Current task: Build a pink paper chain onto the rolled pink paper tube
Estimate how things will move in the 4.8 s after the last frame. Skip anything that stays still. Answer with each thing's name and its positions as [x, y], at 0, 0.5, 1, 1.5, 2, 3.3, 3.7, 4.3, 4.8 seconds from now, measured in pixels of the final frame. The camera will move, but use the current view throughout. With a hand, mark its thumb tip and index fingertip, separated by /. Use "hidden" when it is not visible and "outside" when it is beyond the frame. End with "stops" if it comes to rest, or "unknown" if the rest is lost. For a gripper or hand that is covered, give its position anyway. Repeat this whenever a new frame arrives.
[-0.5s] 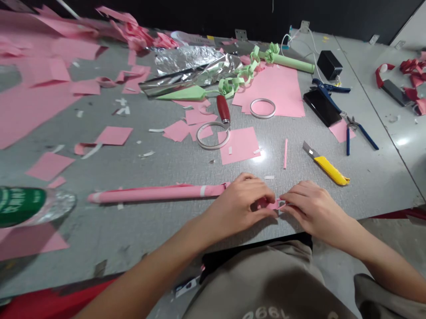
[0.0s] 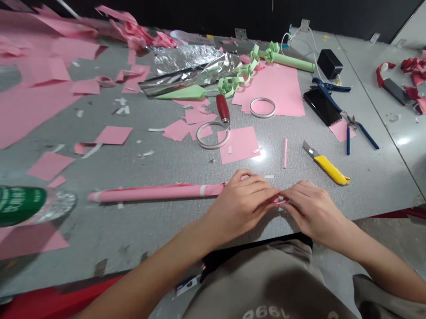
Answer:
left hand: [279, 199]/[280, 197] [279, 199]/[277, 199] [279, 198]/[278, 197] [277, 199]/[276, 199] [268, 202]/[276, 205] [268, 204]/[272, 208] [270, 204]/[272, 209] [270, 205]/[274, 204] [272, 206]/[276, 206]
right hand: [280, 203]/[278, 207] [281, 199]/[279, 209] [282, 199]/[278, 208] [284, 207]/[278, 200] [285, 197]/[279, 199] [276, 208]/[277, 213] [274, 204]/[281, 215] [275, 202]/[278, 216] [274, 208]/[275, 212]

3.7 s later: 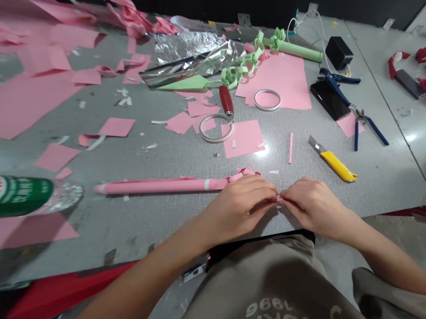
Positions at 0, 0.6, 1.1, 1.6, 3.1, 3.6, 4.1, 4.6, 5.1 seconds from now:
rolled pink paper tube with chain: [186, 185] [185, 185] [183, 186] [183, 185] [181, 187] [196, 184] [189, 170] [138, 157] [333, 100]
left hand: [275, 200]/[278, 205] [276, 201]/[280, 200] [278, 202]/[281, 202] [280, 203]/[278, 204] [281, 201]/[279, 200] [216, 192]/[225, 170] unknown
right hand: [279, 200]/[286, 211] [281, 198]/[283, 212] [279, 204]/[280, 208] [287, 201]/[283, 214] [289, 196]/[285, 207] [317, 189]/[301, 190] [334, 161]/[320, 149] [296, 191]/[284, 182] [338, 152]/[334, 148]

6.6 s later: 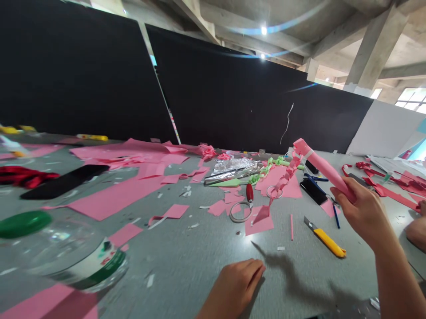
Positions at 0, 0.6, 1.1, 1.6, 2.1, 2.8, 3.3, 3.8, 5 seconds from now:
rolled pink paper tube with chain: [318, 162] [314, 168] [320, 164] [314, 168] [316, 166] [257, 126] [256, 151] [259, 159] [260, 160]
thin white tape roll: [240, 211] [240, 211] [240, 211] [240, 211] [240, 211] [240, 211] [240, 211] [240, 211] [220, 218]
thin white tape roll: [274, 191] [274, 191] [274, 191] [274, 191] [274, 191] [274, 191] [274, 191] [274, 191] [279, 201]
right hand: [333, 190]/[334, 185] [328, 193]/[331, 186] [332, 189]/[331, 188] [326, 191]/[325, 191] [329, 188]/[328, 188] [268, 141]/[268, 143] [264, 160]/[267, 155] [265, 157]/[265, 154] [286, 206]/[279, 208]

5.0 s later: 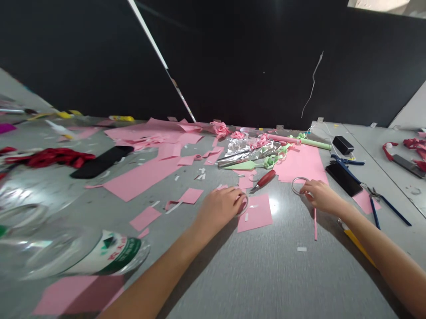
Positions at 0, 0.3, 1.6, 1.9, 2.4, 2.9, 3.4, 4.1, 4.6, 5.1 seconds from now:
left hand: [243, 194]/[244, 199] [271, 176]/[272, 179] [279, 178]/[284, 181] [281, 180]/[288, 181] [278, 182]/[283, 181] [277, 184]/[284, 181] [277, 182]/[284, 180] [278, 182]/[283, 180] [284, 181]/[288, 178] [290, 171]/[291, 174]
right hand: [309, 194]/[301, 195] [307, 187]/[303, 189] [313, 182]/[309, 177] [315, 181]/[311, 177] [311, 181]/[307, 176] [311, 182]/[307, 177] [310, 182]/[307, 177] [310, 182]/[308, 177] [311, 184]/[309, 178] [320, 172]/[316, 173]

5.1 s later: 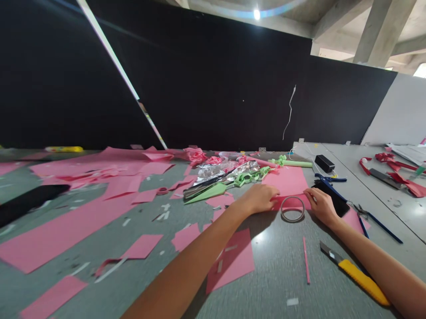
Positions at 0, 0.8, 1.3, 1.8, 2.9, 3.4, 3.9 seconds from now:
full pink paper sheet: [286, 183] [263, 116] [282, 243] [291, 251] [307, 244] [305, 240] [302, 242]
left hand: [275, 197]/[276, 199] [249, 162]/[256, 159] [281, 318]/[286, 308] unknown
right hand: [306, 194]/[302, 195] [311, 192]/[307, 189] [316, 191]/[303, 199] [308, 243]/[306, 236] [322, 228]/[322, 227] [318, 230]/[319, 227] [319, 228]/[321, 218]

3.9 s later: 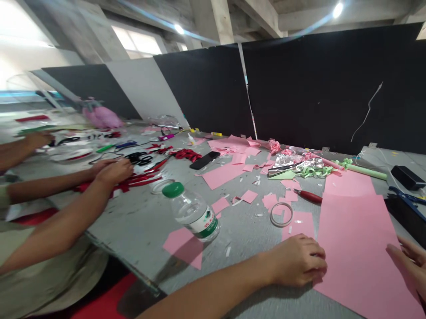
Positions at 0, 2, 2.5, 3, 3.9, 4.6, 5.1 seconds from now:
full pink paper sheet: [359, 250] [327, 240] stops
cut pink paper sheet: hidden [246, 143] [248, 145] [262, 138] [360, 231] [366, 243] [368, 254]
folded pink paper scrap with tape: hidden hidden [262, 152] [271, 140] [326, 199] [321, 208] [323, 206]

